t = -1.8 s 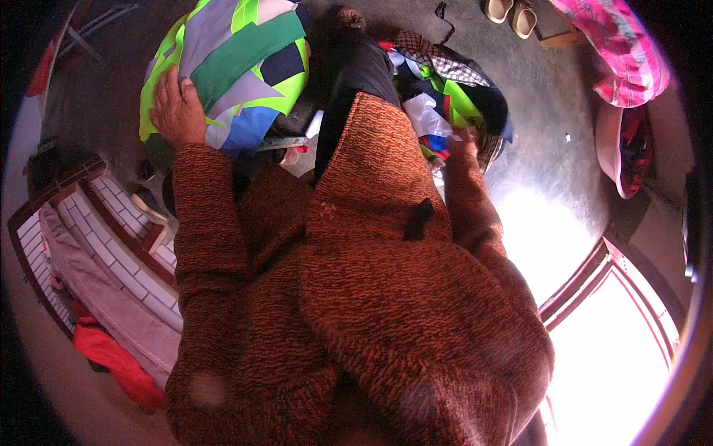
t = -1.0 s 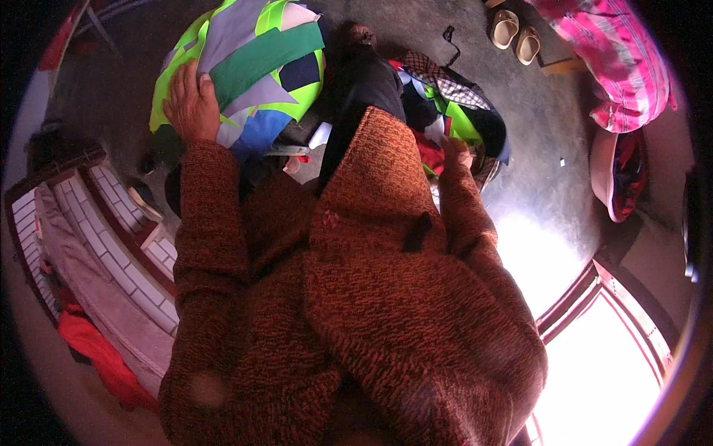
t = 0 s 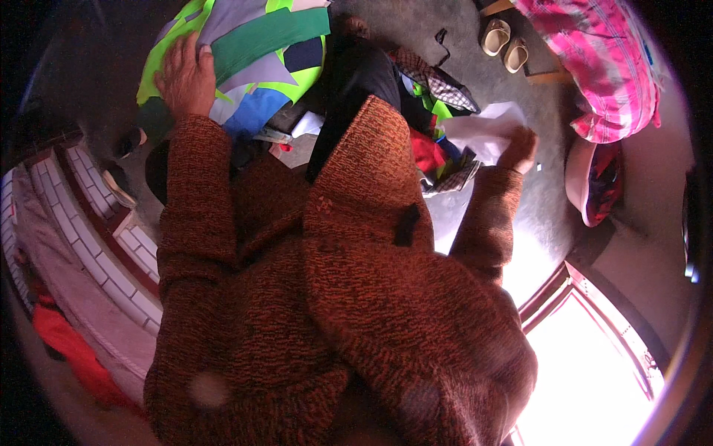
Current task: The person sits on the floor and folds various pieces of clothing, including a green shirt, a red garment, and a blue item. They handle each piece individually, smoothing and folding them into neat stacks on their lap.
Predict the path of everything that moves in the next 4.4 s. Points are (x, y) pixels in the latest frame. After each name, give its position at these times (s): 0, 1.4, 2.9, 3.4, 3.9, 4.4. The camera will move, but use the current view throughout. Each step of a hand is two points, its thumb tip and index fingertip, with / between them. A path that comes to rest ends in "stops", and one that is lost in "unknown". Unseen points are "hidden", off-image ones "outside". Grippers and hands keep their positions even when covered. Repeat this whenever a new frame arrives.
white fabric piece: (486, 130) (214, 32) (226, 56) (232, 53) stops
left hand: (205, 48)/(193, 32) (234, 49)/(221, 35) (228, 45)/(213, 28) (219, 46)/(207, 27) stops
right hand: (521, 132)/(520, 124) outside (231, 57)/(219, 31) (223, 61)/(217, 33) (327, 45)/(322, 30) (446, 136)/(444, 132)

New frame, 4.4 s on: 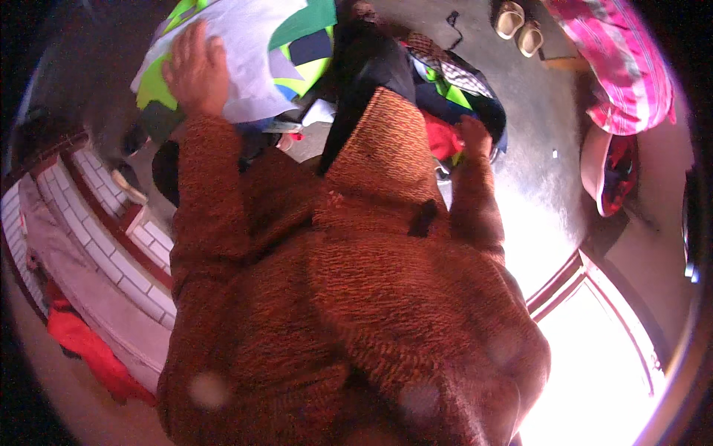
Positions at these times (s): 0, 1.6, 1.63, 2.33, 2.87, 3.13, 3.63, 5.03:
red fabric piece: (442, 136) (483, 110) (484, 110) (380, 47) (355, 76) (343, 81) (289, 65) (233, 83)
left hand: (219, 41)/(204, 20) (213, 41)/(199, 21) (213, 41)/(199, 21) (232, 44)/(203, 24) (339, 80)/(348, 48) (306, 62)/(312, 49) (263, 37)/(271, 35) (230, 91)/(206, 40)
right hand: (460, 122)/(457, 117) (517, 125)/(501, 106) (518, 124)/(501, 103) (439, 37)/(392, 16) (377, 48)/(350, 37) (389, 43)/(346, 40) (384, 48)/(348, 53) (327, 107)/(317, 79)

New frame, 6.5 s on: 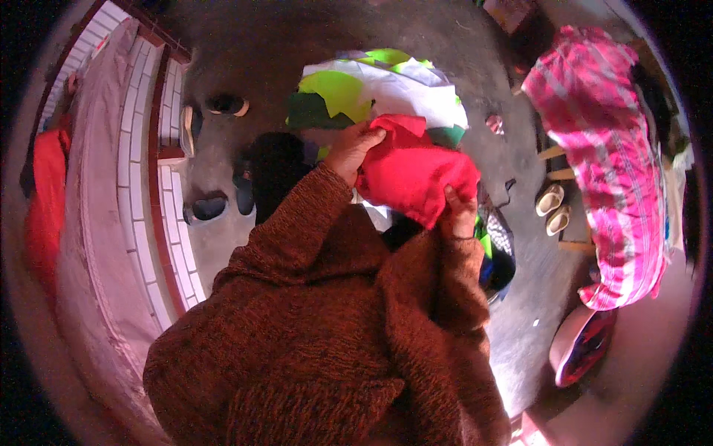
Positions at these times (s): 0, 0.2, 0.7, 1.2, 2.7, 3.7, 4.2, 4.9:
red fabric piece: (414, 169) (414, 149) (365, 88) (367, 103) (357, 101) (370, 102) (377, 107) (377, 107)
left hand: (384, 130)/(392, 124) (367, 106)/(379, 96) (313, 87)/(304, 73) (367, 96)/(356, 70) (341, 115)/(334, 88) (364, 102)/(360, 77) (361, 95)/(357, 72) (355, 90)/(350, 69)
right hand: (446, 187)/(456, 169) (464, 164)/(477, 143) (412, 92)/(421, 79) (414, 98)/(423, 87) (378, 93)/(389, 73) (377, 94)/(390, 72) (456, 150)/(464, 134) (449, 283)/(458, 283)

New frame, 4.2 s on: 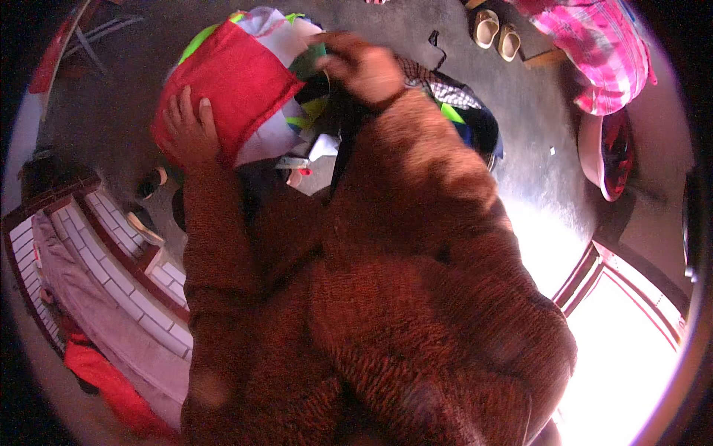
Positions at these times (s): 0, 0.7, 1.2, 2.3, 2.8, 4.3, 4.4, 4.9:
blue fabric piece: (463, 134) (463, 134) (451, 131) (470, 81) (200, 1) (255, 43) stops
left hand: (205, 101)/(186, 87) (196, 104)/(179, 91) (192, 107)/(178, 94) (205, 105)/(185, 95) (213, 100)/(189, 90) (200, 102)/(184, 90) (197, 106)/(180, 93) (190, 110)/(177, 95)
right hand: (324, 66)/(321, 43) (443, 169)/(451, 162) (442, 144)/(452, 138) (485, 74)/(484, 63) outside (368, 56)/(366, 38) (435, 71)/(432, 64) (445, 159)/(447, 155)

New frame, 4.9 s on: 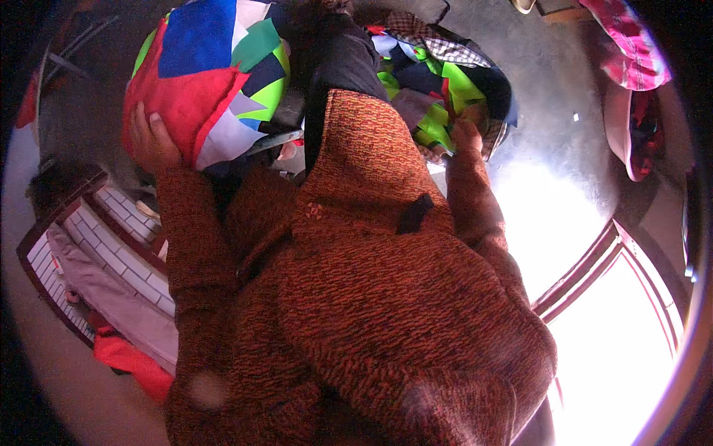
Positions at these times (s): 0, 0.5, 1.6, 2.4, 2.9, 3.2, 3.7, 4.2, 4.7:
long lavender-gray fabric strip: (411, 107) (408, 108) (488, 96) outside (313, 52) (287, 86) (168, 98) (202, 89) (198, 87)
left hand: (155, 113)/(142, 100) (155, 117)/(142, 104) (158, 106)/(143, 96) (179, 101)/(159, 89) (246, 97)/(312, 62) (230, 148)/(260, 89) (120, 178)/(107, 149) (144, 159)/(132, 151) (207, 78)/(180, 58)
right hand: (455, 122)/(457, 118) (425, 125)/(418, 93) (529, 98)/(510, 83) outside outside outside outside (308, 12)/outside (456, 31)/(466, 15)

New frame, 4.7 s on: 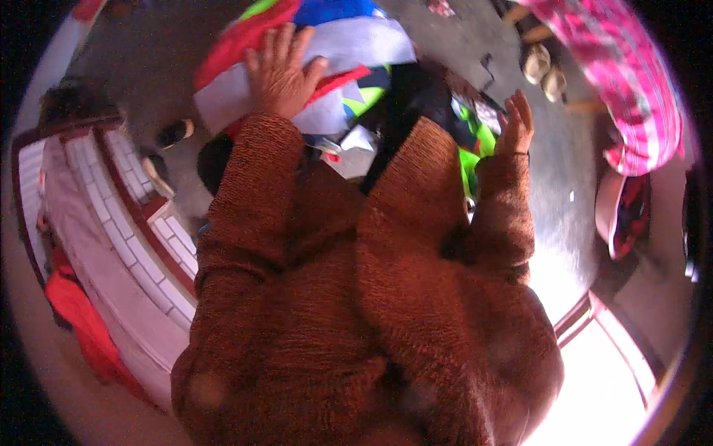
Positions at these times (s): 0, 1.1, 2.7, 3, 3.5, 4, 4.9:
long lavender-gray fabric strip: (312, 61) (327, 53) stops
neon green fabric piece: (472, 165) (444, 167) (475, 152) (474, 148) (470, 150) (463, 157) (452, 156)
right hand: (509, 102)/(517, 92) (443, 171)/(455, 148) (481, 169)/(499, 157) (470, 159)/(489, 153) (466, 164)/(473, 158) (475, 157)/(488, 152) (478, 153)/(479, 143)

